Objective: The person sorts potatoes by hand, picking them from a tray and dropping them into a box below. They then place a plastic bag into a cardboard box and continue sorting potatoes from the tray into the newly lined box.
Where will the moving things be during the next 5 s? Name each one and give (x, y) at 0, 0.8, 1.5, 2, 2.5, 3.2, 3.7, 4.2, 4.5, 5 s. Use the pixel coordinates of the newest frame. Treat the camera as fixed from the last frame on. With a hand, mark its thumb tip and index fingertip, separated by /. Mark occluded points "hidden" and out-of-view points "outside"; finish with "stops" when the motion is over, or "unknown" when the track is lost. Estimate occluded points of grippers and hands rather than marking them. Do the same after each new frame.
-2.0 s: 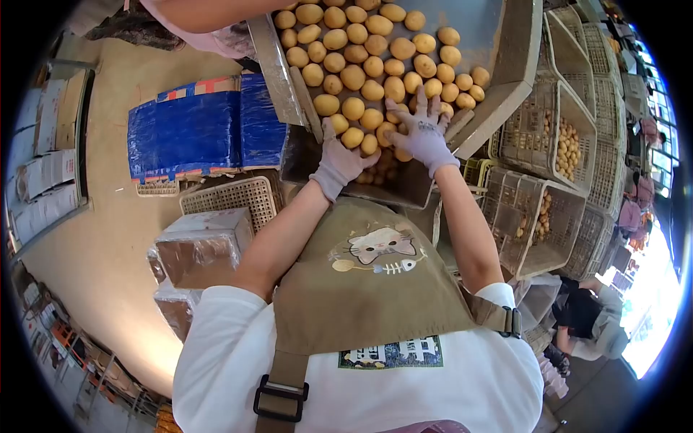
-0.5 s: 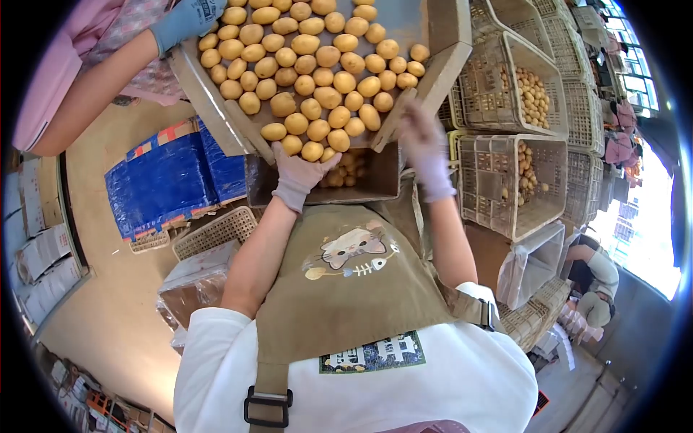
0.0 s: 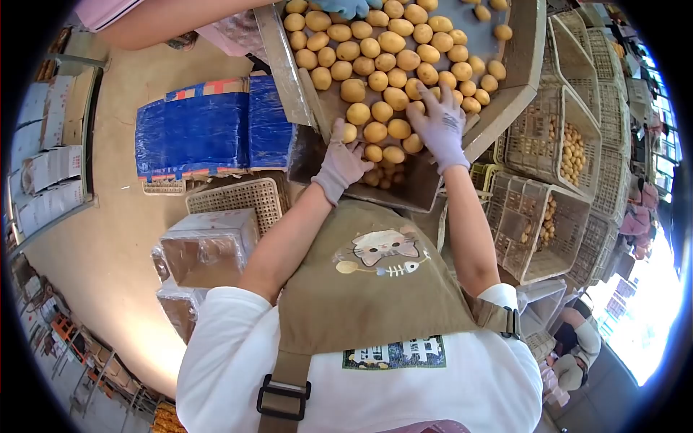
yellow potato: hidden hidden (451, 80) (475, 83) (486, 141) (494, 159) (571, 233) hidden hidden hidden
left hand: (339, 121)/(361, 124) (334, 119)/(371, 122) (340, 118)/(370, 123) (335, 118)/(374, 121) (339, 118)/(377, 121) (338, 119)/(378, 121) (336, 119)/(376, 119) (360, 135)/(359, 120) (336, 118)/(365, 119) (334, 117)/(370, 117)
right hand: (407, 110)/(419, 85) (383, 152)/(381, 123) (447, 88)/(445, 75) (465, 85)/(476, 72) (506, 140)/(481, 122) (505, 146)/(488, 144) (570, 223)/(570, 207) (410, 134)/(417, 114) (387, 153)/(389, 124) (398, 128)/(394, 97)

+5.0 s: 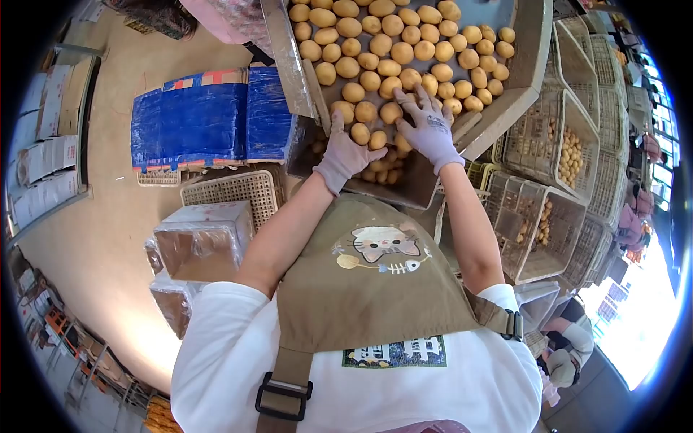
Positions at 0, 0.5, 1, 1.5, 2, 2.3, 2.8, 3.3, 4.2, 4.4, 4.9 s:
yellow potato: (368, 62) (364, 63) (472, 193) hidden hidden hidden hidden hidden hidden hidden hidden
yellow potato: hidden hidden hidden (492, 48) (479, 46) (483, 62) hidden hidden hidden hidden hidden
left hand: (336, 109)/(372, 110) (336, 111)/(382, 117) (341, 115)/(387, 109) (340, 114)/(369, 121) (333, 111)/(371, 113) (334, 110)/(373, 114) (334, 111)/(377, 118) (334, 115)/(370, 119) (343, 116)/(360, 122) (351, 121)/(356, 121) (363, 121)/(371, 124)
right hand: (401, 123)/(397, 91) (365, 75)/(358, 57) (461, 201)/(469, 185) (426, 108)/(437, 87) (469, 49)/(477, 36) (476, 61)/(483, 52) (477, 182)/(481, 169) (371, 67)/(367, 51) (422, 120)/(427, 104) (415, 105)/(423, 86) (410, 113)/(418, 90)

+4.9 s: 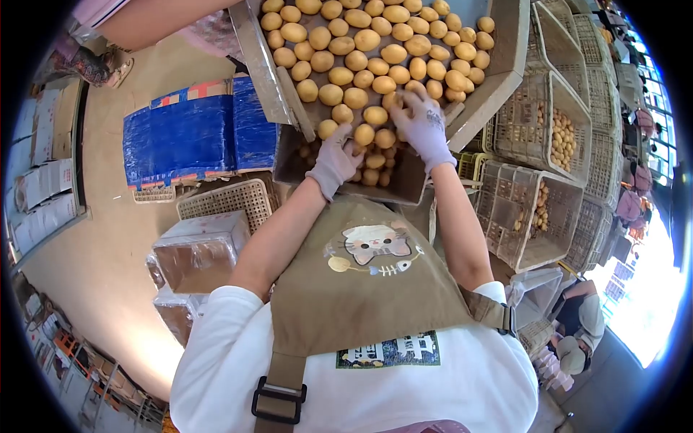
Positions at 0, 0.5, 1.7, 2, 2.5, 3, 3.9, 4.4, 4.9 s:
yellow potato: hidden hidden hidden hidden (406, 77) (422, 105) hidden hidden hidden
yellow potato: hidden hidden hidden hidden hidden (375, 111) (372, 114) (455, 104) hidden
left hand: (343, 123)/(353, 125) (317, 117)/(352, 112) (332, 124)/(345, 120) (321, 121)/(339, 123) (321, 118)/(353, 119) (323, 117)/(355, 120) (319, 121)/(354, 117) (327, 116)/(365, 111) (330, 116)/(364, 111)
right hand: (389, 111)/(396, 87) (377, 150)/(377, 122) (385, 125)/(388, 91) (388, 129)/(386, 98) (401, 82)/(412, 65) (415, 114)/(425, 94) (374, 123)/(375, 101) (458, 113)/(441, 101) (411, 150)/(407, 132)

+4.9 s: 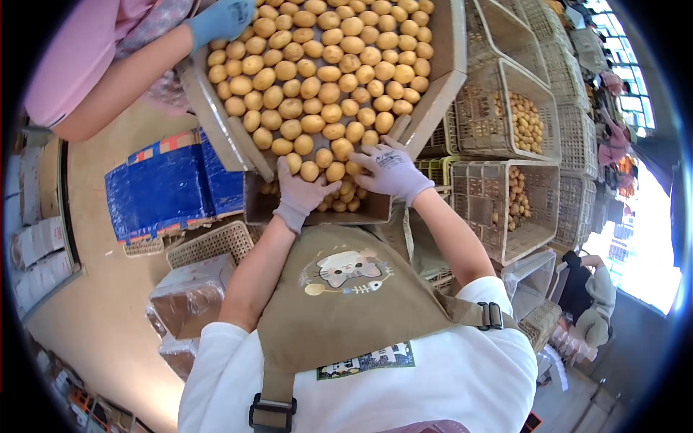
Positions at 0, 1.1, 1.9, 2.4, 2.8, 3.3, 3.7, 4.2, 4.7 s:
yellow potato: hidden hidden hidden hidden (348, 97) (429, 216) hidden hidden hidden
left hand: (282, 155)/(315, 143) (278, 153)/(313, 141) (271, 152)/(307, 138) (282, 149)/(311, 139) (289, 159)/(307, 157) (329, 180)/(300, 149) (301, 162)/(312, 163) (277, 154)/(307, 150) (271, 158)/(307, 148)
right hand: (362, 172)/(356, 155) (335, 86)/(340, 71) (353, 120)/(360, 108) (447, 145)/(460, 126) (346, 103)/(350, 90) (426, 213)/(430, 198) (342, 138)/(345, 112) (330, 131)/(328, 116) (319, 166)/(306, 133)

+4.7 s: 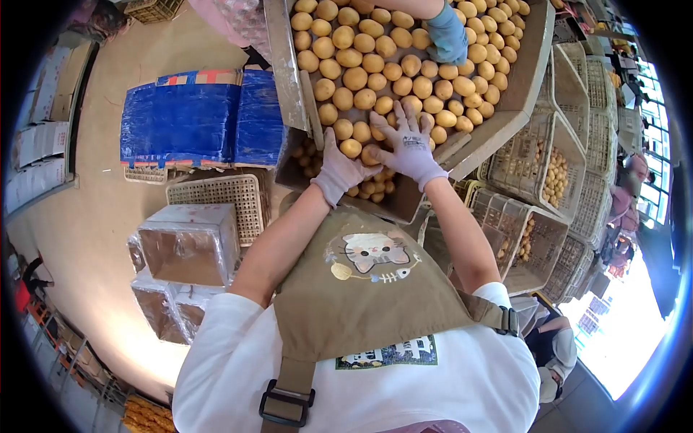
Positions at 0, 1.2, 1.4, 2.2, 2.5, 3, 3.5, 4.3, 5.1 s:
yellow potato: hidden (446, 112) (485, 115) hidden hidden hidden hidden hidden hidden
yellow potato: hidden hidden hidden (400, 107) (531, 152) hidden hidden hidden hidden
left hand: (328, 127)/(364, 129) (337, 123)/(365, 125) (329, 125)/(361, 127) (334, 126)/(353, 129) (333, 126)/(360, 128) (331, 134)/(344, 129) (332, 130)/(358, 134) (327, 126)/(358, 133) (334, 126)/(365, 127)
right hand: (374, 153)/(374, 116) (445, 121)/(440, 112) (480, 134)/(478, 115) (402, 111)/(401, 97) (500, 157)/(522, 146) (409, 146)/(411, 126) (380, 139)/(382, 108) (364, 119)/(360, 93) (505, 141)/(523, 132)

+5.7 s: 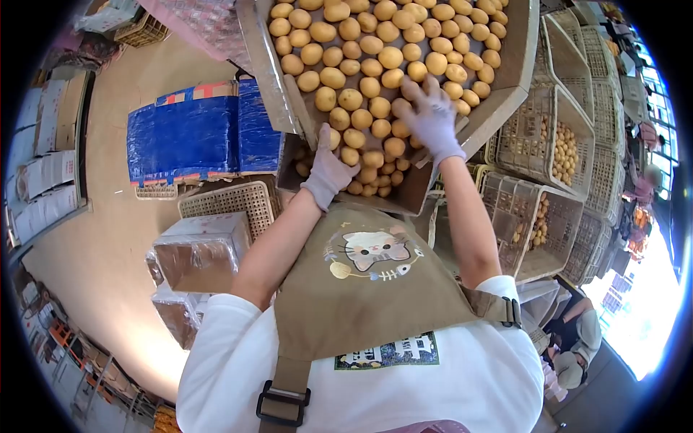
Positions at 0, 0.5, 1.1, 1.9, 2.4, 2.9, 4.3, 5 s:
yellow potato: hidden hidden (355, 85) (532, 103) hidden hidden hidden hidden
left hand: (319, 126)/(347, 126) (322, 129)/(355, 129) (328, 127)/(358, 125) (341, 134)/(358, 125) (347, 145)/(351, 144) (317, 125)/(361, 126) (321, 125)/(352, 126) (324, 129)/(356, 125)
right hand: (399, 105)/(405, 79) (343, 83)/(344, 70) (349, 96)/(350, 86) (514, 114)/(514, 90) (402, 134)/(403, 114) (374, 141)/(373, 108) (387, 144)/(384, 117) (407, 63)/(419, 40)

